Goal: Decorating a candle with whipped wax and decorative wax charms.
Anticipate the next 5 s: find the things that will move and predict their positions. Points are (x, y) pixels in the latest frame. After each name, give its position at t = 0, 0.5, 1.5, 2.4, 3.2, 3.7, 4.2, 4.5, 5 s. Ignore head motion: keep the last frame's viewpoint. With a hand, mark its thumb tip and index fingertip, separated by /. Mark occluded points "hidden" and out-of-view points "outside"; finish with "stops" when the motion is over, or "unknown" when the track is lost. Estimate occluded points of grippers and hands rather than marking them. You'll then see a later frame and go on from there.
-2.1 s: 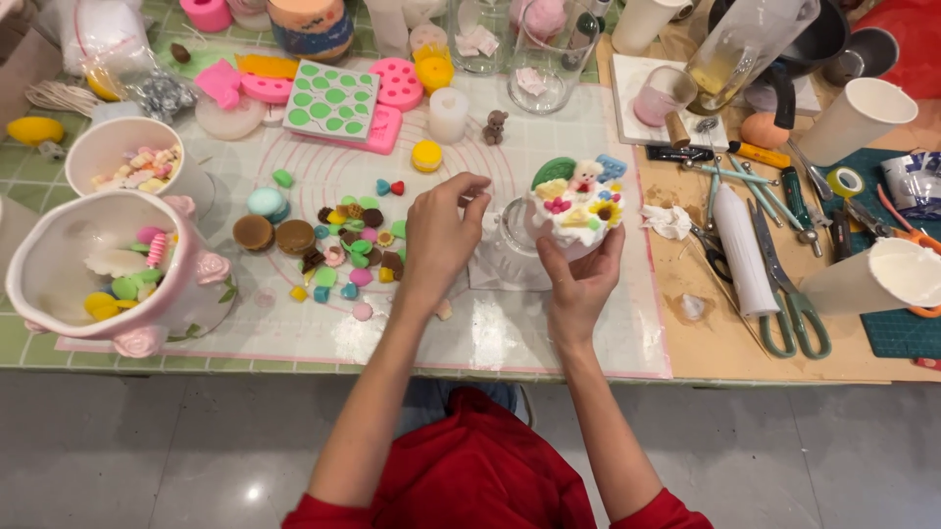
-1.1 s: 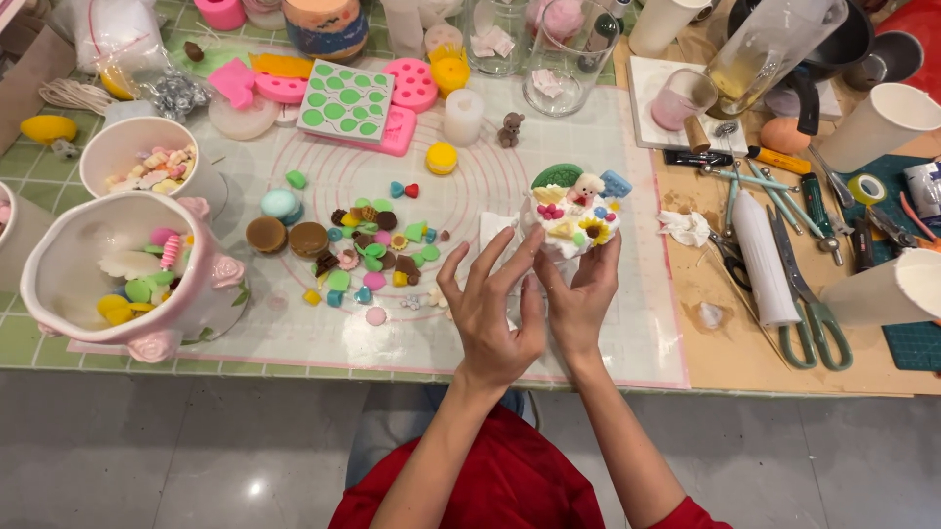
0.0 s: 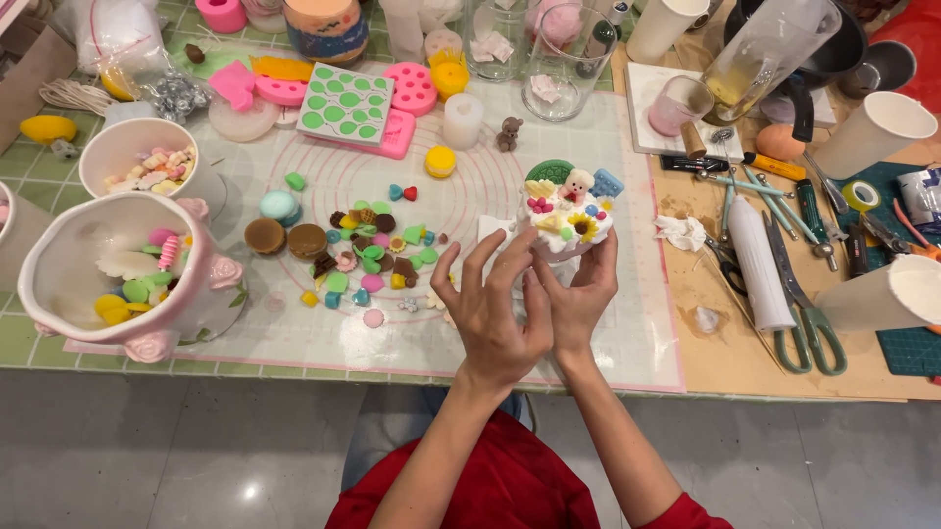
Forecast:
left hand: (530, 275)/(522, 253) (530, 275)/(524, 251) (535, 294)/(535, 281) (537, 289)/(535, 269) (535, 294)/(533, 268) (535, 294)/(535, 280) (541, 293)/(541, 285) (550, 297)/(552, 286) (549, 301)/(550, 286)

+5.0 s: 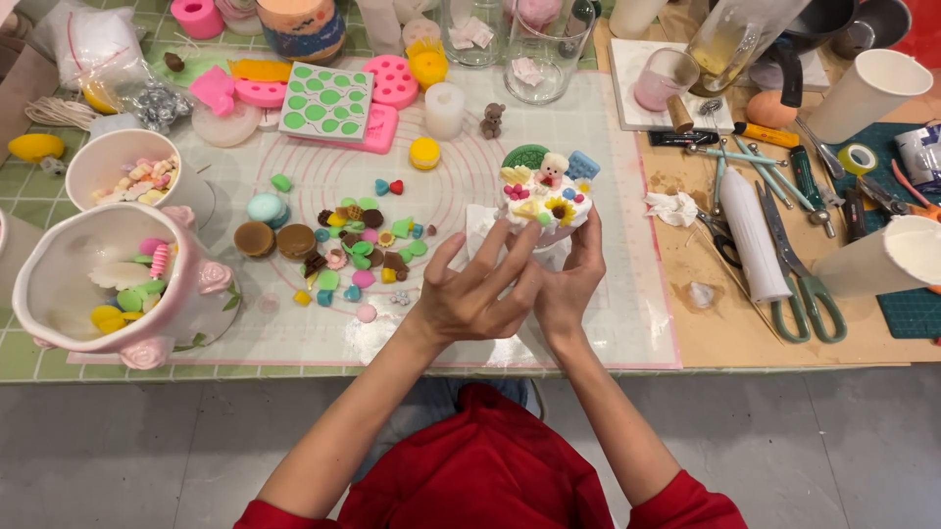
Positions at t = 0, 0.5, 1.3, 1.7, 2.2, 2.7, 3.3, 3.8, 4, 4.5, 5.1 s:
glass mug candle with whipped wax and charms: (547, 200) (547, 199) (542, 198) (534, 198) (537, 196) (534, 198) (536, 197) (534, 196) (534, 198) (545, 210) (544, 220)
left hand: (530, 284)/(528, 269) (541, 281)/(534, 271) (556, 271)/(556, 253) (565, 265)/(569, 253) (567, 258)/(574, 253) (569, 265)/(580, 249) (581, 252)/(590, 240) (586, 244)/(599, 225) (588, 248)/(598, 225) (561, 179)/(566, 136) (633, 145)/(628, 114)
right hand: (516, 239)/(569, 192) (543, 242)/(579, 195) (531, 239)/(583, 195) (513, 242)/(577, 198) (518, 240)/(584, 195) (526, 242)/(579, 200) (516, 243)/(581, 202) (512, 244)/(581, 212) (508, 241)/(574, 213) (508, 244)/(572, 190) (504, 246)/(567, 196)

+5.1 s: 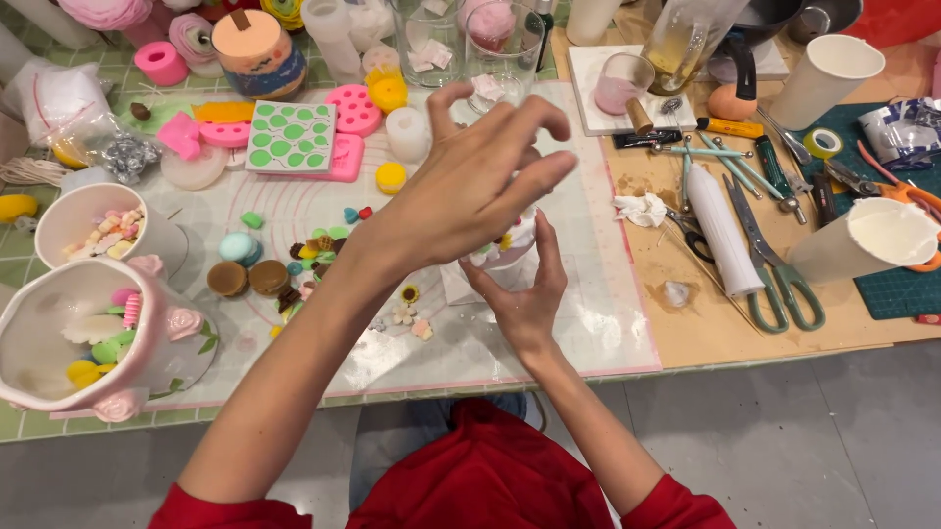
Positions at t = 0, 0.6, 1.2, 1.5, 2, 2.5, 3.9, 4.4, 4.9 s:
left hand: (562, 161)/(559, 129) (619, 183)/(595, 152) (634, 183)/(594, 176) (637, 175)/(597, 179) (611, 129)/(587, 144) (630, 144)/(594, 167) (347, 263)/(376, 218) (424, 322)/(408, 268) (447, 326)/(434, 289)
right hand: (467, 264)/(524, 209) (472, 265)/(514, 220) (469, 261)/(511, 218) (470, 262)/(512, 217) (470, 262)/(525, 208) (473, 264)/(516, 212) (477, 280)/(508, 211) (478, 273)/(507, 216) (476, 277)/(504, 220)

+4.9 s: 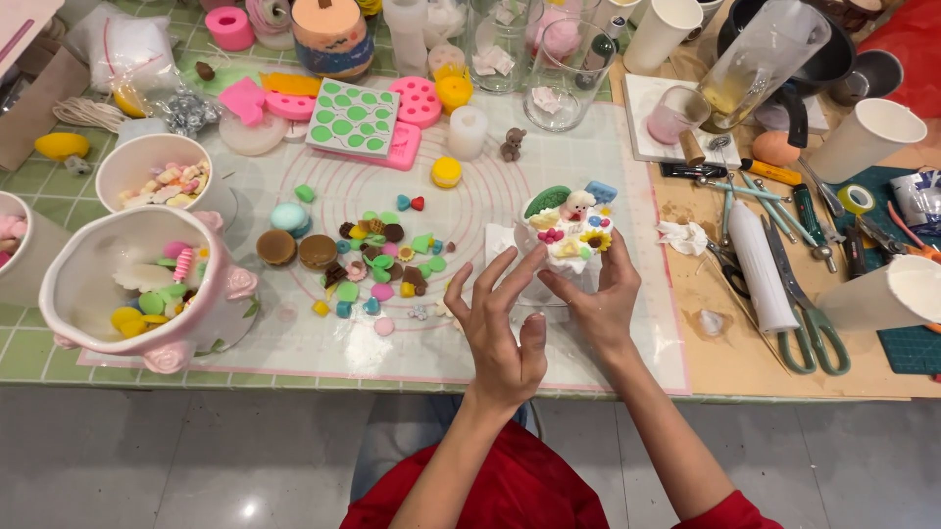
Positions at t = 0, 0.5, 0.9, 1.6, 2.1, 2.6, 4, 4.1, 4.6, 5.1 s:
left hand: (539, 313)/(528, 276) (544, 297)/(525, 259) (541, 286)/(522, 248) (534, 288)/(516, 252) (527, 282)/(511, 247) (533, 286)/(519, 245) (570, 264)/(554, 224) (571, 266)/(555, 226) (558, 273)/(564, 241) (563, 264)/(565, 233)

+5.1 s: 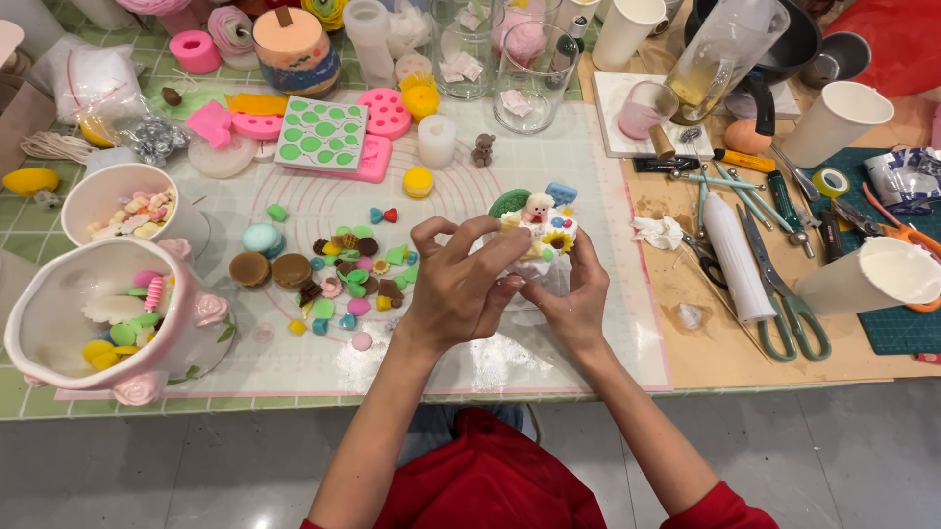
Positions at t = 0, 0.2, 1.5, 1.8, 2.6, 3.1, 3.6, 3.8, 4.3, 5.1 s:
glass mug candle with whipped wax and charms: (537, 234) (536, 234) (532, 237) (532, 238) (533, 239) (536, 237) (530, 238) (530, 238) (530, 240) (536, 268)
left hand: (524, 273)/(521, 242) (521, 276)/(521, 248) (471, 299)/(461, 266) (480, 306)/(473, 280) (510, 265)/(496, 225) (531, 278)/(533, 243) (495, 228)/(491, 189) (499, 229)/(495, 191) (518, 234)/(515, 198) (622, 225)/(611, 174)

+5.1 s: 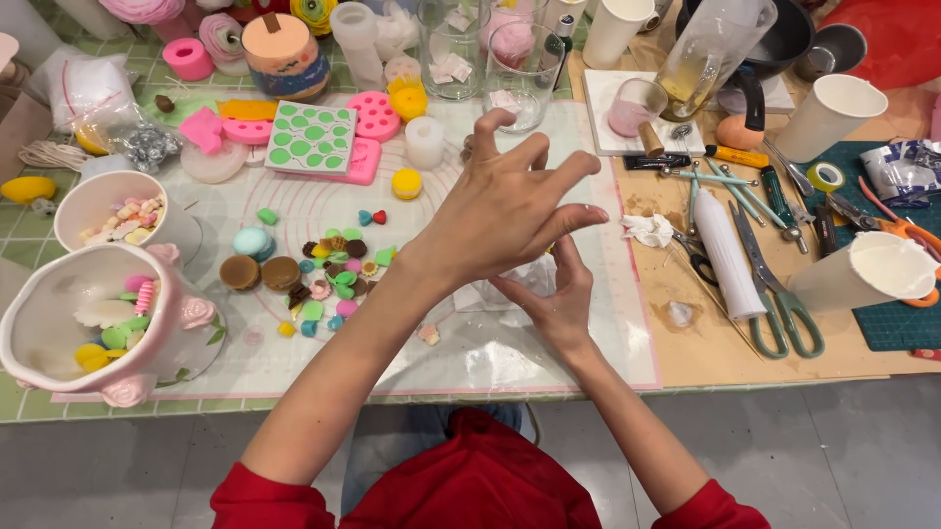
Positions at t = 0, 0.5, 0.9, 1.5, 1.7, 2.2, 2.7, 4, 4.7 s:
glass mug candle with whipped wax and charms: (523, 264) (522, 266) (522, 266) (517, 238) (521, 236) (520, 231) (525, 219) (524, 228) (521, 233)
left hand: (601, 218)/(590, 167) (604, 214)/(593, 173) (600, 214)/(589, 176) (385, 235)/(380, 204) (439, 287)/(413, 254) (488, 318)/(473, 299) (529, 265)/(557, 234) (509, 328)/(520, 313) (495, 317)/(475, 272)

